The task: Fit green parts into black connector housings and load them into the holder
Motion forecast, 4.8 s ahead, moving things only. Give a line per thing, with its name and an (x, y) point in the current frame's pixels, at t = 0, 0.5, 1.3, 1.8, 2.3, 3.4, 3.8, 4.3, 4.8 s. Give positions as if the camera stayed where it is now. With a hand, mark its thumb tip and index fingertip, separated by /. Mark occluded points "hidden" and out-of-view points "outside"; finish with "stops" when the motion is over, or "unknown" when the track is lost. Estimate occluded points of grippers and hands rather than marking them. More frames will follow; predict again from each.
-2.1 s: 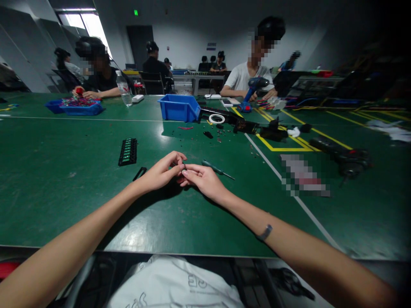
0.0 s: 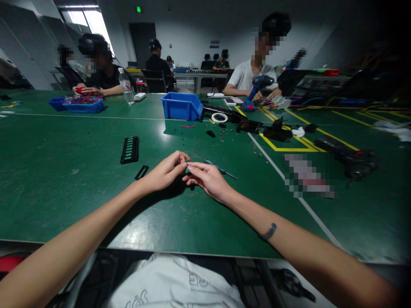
small black connector housing with green insert: (187, 170) (186, 170) (187, 169) (188, 169) (189, 168) (194, 163) stops
left hand: (186, 164)/(185, 168) (186, 164)/(184, 167) (187, 162)/(185, 166) (188, 163)/(188, 162) (189, 162)/(190, 163) (190, 161)/(194, 152) (191, 159)/(195, 156) stops
right hand: (187, 169)/(183, 167) (187, 168)/(183, 166) (187, 168)/(183, 164) (187, 169)/(183, 166) (188, 166)/(181, 165) (198, 159)/(188, 157) stops

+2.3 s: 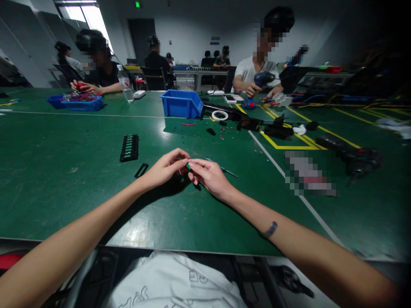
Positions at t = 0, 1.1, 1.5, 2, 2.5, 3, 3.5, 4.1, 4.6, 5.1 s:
left hand: (189, 160)/(190, 161) (190, 158)/(194, 150) (191, 156)/(195, 153) (190, 157)/(195, 155) (189, 157)/(195, 156) stops
right hand: (188, 164)/(181, 163) (199, 157)/(187, 155) (198, 158)/(187, 157) (198, 158)/(187, 158) (197, 158)/(186, 158) (196, 157)/(185, 157) (194, 156)/(185, 157) (195, 157)/(184, 157) (194, 159)/(185, 158) (190, 164)/(184, 157)

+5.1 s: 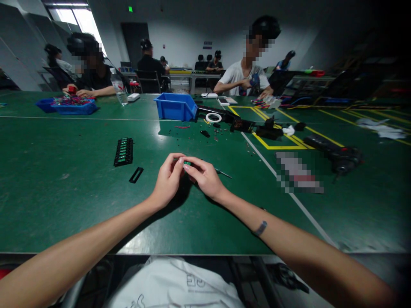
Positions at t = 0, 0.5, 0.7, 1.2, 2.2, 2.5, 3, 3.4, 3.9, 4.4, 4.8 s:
left hand: (185, 160)/(186, 159) (186, 160)/(187, 162) (186, 160)/(188, 162) (186, 160)/(189, 166) (186, 159)/(188, 173) stops

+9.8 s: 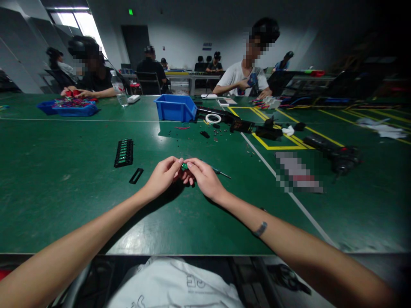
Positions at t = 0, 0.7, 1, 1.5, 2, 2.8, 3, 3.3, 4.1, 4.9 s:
small black connector housing with green insert: (184, 167) (182, 178) (182, 180) stops
left hand: (184, 160)/(180, 172) (185, 172)/(178, 180) (185, 175)/(180, 181) (173, 171)/(174, 175) (171, 193)/(180, 185) (170, 195)/(181, 188) (167, 194)/(177, 186) (170, 194)/(177, 182) (171, 193)/(178, 184) (175, 188)/(174, 190)
right hand: (187, 163)/(182, 166) (181, 184)/(185, 183) (182, 185)/(190, 189) (178, 185)/(188, 189) (185, 194)/(183, 178) (185, 191)/(181, 179) (186, 194)/(185, 182) (185, 196)/(182, 180) (184, 196)/(180, 183) (184, 191)/(181, 184)

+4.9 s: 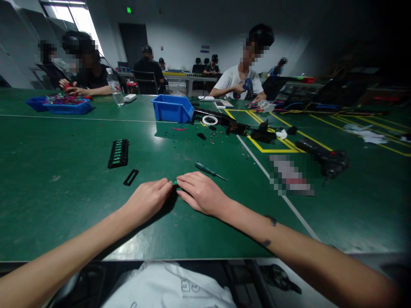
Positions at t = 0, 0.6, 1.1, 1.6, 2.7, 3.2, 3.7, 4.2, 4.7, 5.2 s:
green-handled screwdriver: (209, 171) (209, 171) (209, 171) (209, 171) (185, 145) (174, 175) stops
left hand: (170, 190)/(170, 192) (171, 186)/(170, 187) (171, 185)/(170, 187) (174, 186)/(177, 178) (180, 187)/(180, 184) (180, 186)/(177, 187) (180, 186)/(179, 186) (180, 187)/(183, 183) (179, 186)/(182, 185) (180, 186)/(180, 189)
right hand: (180, 194)/(176, 187) (182, 189)/(179, 184) (182, 189)/(177, 184) (184, 186)/(179, 179) (174, 124)/(183, 139) (164, 144)/(178, 156) (163, 146)/(179, 159) stops

